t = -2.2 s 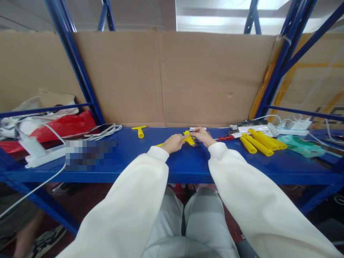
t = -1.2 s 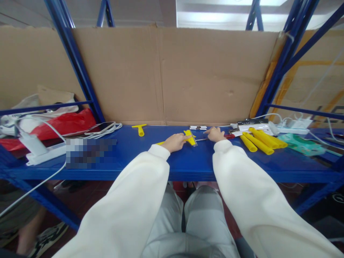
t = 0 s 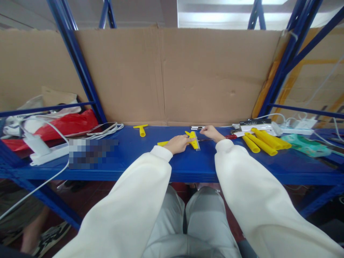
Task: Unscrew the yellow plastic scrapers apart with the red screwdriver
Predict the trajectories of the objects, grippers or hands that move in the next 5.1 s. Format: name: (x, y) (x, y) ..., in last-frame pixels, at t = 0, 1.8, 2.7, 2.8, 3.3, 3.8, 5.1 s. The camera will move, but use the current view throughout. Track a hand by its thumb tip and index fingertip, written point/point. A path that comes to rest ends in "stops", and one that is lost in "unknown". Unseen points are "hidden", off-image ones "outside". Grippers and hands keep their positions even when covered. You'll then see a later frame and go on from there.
yellow plastic scraper: (189, 140) (188, 139) (187, 137) (187, 138) (185, 137) (182, 138) (183, 139)
left hand: (188, 143)/(194, 140) (185, 140)/(194, 137) (184, 140)/(190, 133) (183, 140)/(189, 133) (182, 138)/(186, 132) (180, 140)/(184, 138) (181, 141)/(184, 140)

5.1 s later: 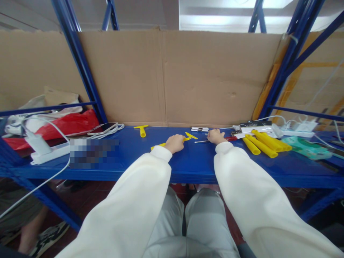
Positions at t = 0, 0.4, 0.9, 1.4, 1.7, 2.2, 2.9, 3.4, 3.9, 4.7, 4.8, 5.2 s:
yellow plastic scraper: (183, 140) (183, 140) (181, 131) (182, 134) (182, 133) (182, 133) (181, 133) (172, 132) (171, 134) stops
red screwdriver: (227, 139) (227, 139) (227, 139) (227, 139) (227, 139) (227, 139) (227, 139) (222, 140) (215, 140) (208, 138) stops
left hand: (181, 142)/(184, 141) (181, 142)/(185, 140) (182, 136)/(183, 138) (186, 137)/(188, 136) (186, 136)/(187, 134) (187, 137)/(187, 133) (185, 136)/(186, 133) (177, 136)/(177, 133) (174, 138)/(174, 136) stops
right hand: (209, 136)/(206, 136) (206, 135)/(206, 134) (193, 132)/(192, 134) (190, 133)/(190, 134) (189, 133)/(190, 133) (187, 131)/(192, 134) (187, 130)/(192, 134) (222, 138)/(222, 137) (214, 141)/(213, 140) (207, 141)/(207, 141) stops

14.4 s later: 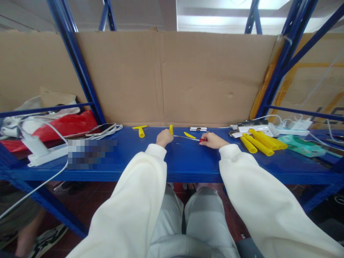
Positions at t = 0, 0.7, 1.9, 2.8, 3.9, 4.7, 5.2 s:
yellow plastic scraper: (170, 133) (172, 139) (182, 136) (185, 138) stops
red screwdriver: (202, 140) (203, 141) (211, 139) stops
left hand: (171, 136)/(170, 136) (173, 141)/(174, 136) (182, 139)/(188, 134) (185, 140)/(190, 135) stops
right hand: (199, 143)/(201, 143) (200, 143)/(201, 143) (203, 135)/(202, 134) (205, 138)/(205, 137) (190, 137)/(188, 138) (190, 135)/(190, 134) (190, 134)/(190, 132)

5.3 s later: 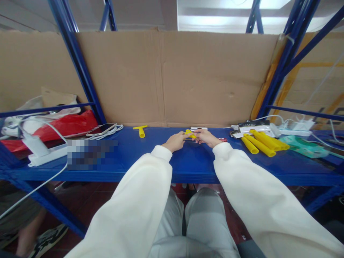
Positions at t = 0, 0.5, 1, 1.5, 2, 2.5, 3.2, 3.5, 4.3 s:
yellow plastic scraper: (187, 135) (182, 129) (181, 139) (181, 142) (182, 142) (182, 142) (183, 142) (183, 142) (176, 140)
left hand: (183, 141)/(192, 134) (179, 134)/(186, 125) (185, 135)/(182, 124) (186, 139)/(184, 129) (187, 140)/(185, 129) (187, 140)/(185, 129) (188, 140)/(188, 130) (190, 140)/(190, 129) (180, 136)/(177, 127)
right hand: (191, 135)/(191, 133) (207, 130)/(204, 128) (211, 135)/(206, 133) (210, 136)/(205, 133) (206, 136)/(204, 137) (198, 135)/(199, 137) (191, 130)/(191, 132) (190, 130)/(192, 129) (206, 137)/(207, 136)

